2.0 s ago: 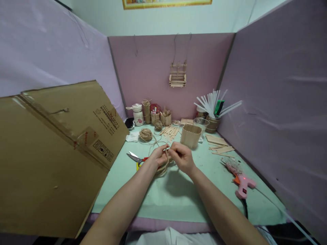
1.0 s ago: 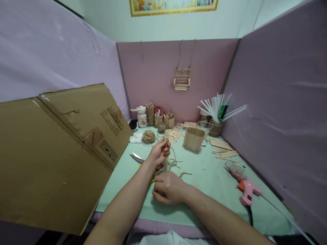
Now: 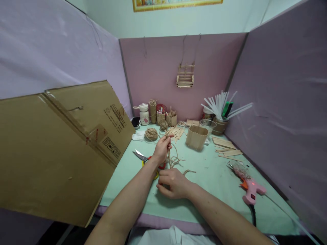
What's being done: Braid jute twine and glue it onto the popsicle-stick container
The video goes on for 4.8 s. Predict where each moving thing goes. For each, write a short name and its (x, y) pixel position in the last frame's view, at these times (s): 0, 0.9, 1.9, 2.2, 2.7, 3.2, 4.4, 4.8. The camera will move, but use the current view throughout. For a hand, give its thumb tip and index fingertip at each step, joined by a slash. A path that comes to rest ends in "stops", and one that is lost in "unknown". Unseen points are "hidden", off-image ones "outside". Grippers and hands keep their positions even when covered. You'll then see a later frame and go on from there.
braided jute twine length: (169, 164) (168, 190) (171, 174) (187, 158) (171, 125) (160, 127) (166, 151) (160, 150)
braided jute twine length: (170, 165) (170, 192) (172, 177) (189, 159) (172, 126) (161, 128) (167, 152) (161, 152)
left hand: (172, 137)/(173, 136) (180, 145)/(182, 149) (182, 131)/(184, 134) (188, 110)/(192, 113) (152, 96)/(154, 93) (138, 96)/(140, 92) (150, 131)/(147, 126) (188, 151)/(186, 155)
right hand: (159, 185)/(163, 188) (182, 143)/(180, 144) (189, 135)/(177, 134) (182, 124)/(180, 129) (181, 143)/(180, 147) (177, 153)/(174, 157) (190, 151)/(190, 156) (187, 153)/(187, 160)

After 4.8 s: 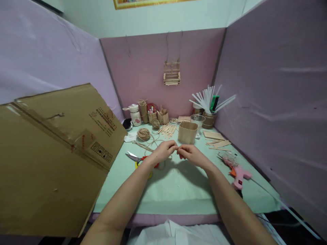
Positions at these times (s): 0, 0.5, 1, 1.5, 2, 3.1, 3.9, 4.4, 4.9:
braided jute twine length: (151, 150) (153, 151) (153, 151) (153, 151) (164, 143) (183, 121) (188, 125) stops
braided jute twine length: (152, 151) (154, 152) (154, 152) (154, 152) (164, 143) (184, 121) (189, 125) stops
right hand: (178, 149)/(178, 156) (177, 147)/(179, 146) (178, 146)/(179, 146) (177, 148)/(177, 147) (169, 111)/(169, 112) (192, 76)/(193, 79) (200, 78)/(200, 80) (201, 82)/(201, 83) (201, 84)/(201, 86)

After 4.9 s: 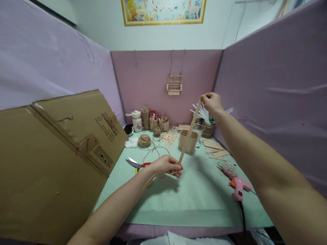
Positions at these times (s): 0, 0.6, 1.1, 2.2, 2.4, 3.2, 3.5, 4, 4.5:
braided jute twine length: (189, 135) (188, 137) (187, 138) (173, 140) (172, 142) (169, 146) (169, 150) (176, 149) (180, 141)
braided jute twine length: (190, 135) (189, 137) (187, 138) (175, 140) (174, 142) (171, 146) (176, 152) stops
left hand: (184, 167)/(181, 170) (181, 170)/(178, 172) (177, 171)/(175, 174) (146, 145)/(145, 145) (145, 144)/(143, 144) (140, 144)/(143, 144) (141, 144)/(142, 144) (178, 149)/(178, 143) (180, 143)/(180, 146)
right hand: (201, 97)/(201, 98) (202, 101)/(201, 102) (202, 103)/(202, 106) (203, 134)/(205, 136) (201, 138)/(202, 141) (197, 144)/(197, 145) (196, 142)/(196, 144) (190, 141)/(189, 144) (198, 140)/(196, 143)

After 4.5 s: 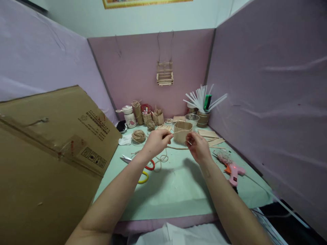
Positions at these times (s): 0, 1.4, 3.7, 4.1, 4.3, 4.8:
braided jute twine length: (173, 134) (176, 146) (154, 206) (156, 200) (158, 199) (162, 205)
left hand: (173, 136)/(173, 140) (171, 149)/(172, 151) (144, 157)/(147, 156) (152, 146)/(151, 145) (154, 148)/(153, 148) (161, 152)/(160, 153)
right hand: (191, 131)/(190, 135) (213, 131)/(212, 130) unknown

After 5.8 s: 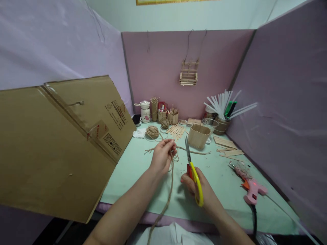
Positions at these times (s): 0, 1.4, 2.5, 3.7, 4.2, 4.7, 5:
braided jute twine length: (168, 201) (151, 156) (151, 155) (157, 166) stops
braided jute twine length: (180, 148) (180, 148) (180, 148) (175, 146) (169, 146) (160, 146) (160, 147)
scissors with red and yellow handles: (191, 166) (219, 160) (195, 172) (225, 162) (217, 165) (211, 166) (203, 170)
left hand: (176, 140)/(173, 141) (189, 163)/(191, 165) (186, 156)/(184, 157) (205, 155)/(204, 153) (195, 143)/(197, 143) (183, 143)/(185, 143) (188, 143)/(185, 143)
right hand: (182, 173)/(187, 175) (212, 167)/(214, 171) (194, 178)/(198, 185) (223, 165)/(223, 177) (216, 168)/(214, 178) (210, 171)/(210, 180) (203, 176)/(206, 182)

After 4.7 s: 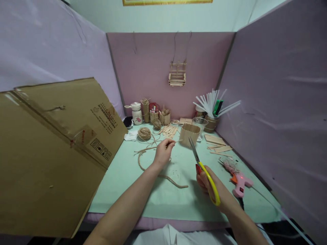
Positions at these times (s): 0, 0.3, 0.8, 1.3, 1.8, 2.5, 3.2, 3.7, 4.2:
braided jute twine length: (151, 148) (151, 149) (157, 152) (157, 152) (160, 153) (170, 163) (179, 151) (182, 163) (181, 171)
scissors with red and yellow handles: (200, 165) (193, 169) (192, 168) (191, 168) (198, 164) (199, 164) (194, 167) (196, 167) (192, 169)
left hand: (174, 144)/(175, 143) (177, 144)/(175, 144) (184, 150)/(181, 152) (185, 151)/(182, 153) (189, 156)/(187, 155) (141, 151)/(142, 151) (159, 131)/(157, 129) (176, 143)/(172, 141) (179, 147)/(176, 146)
right hand: (199, 170)/(200, 178) (192, 176)/(196, 180) unknown

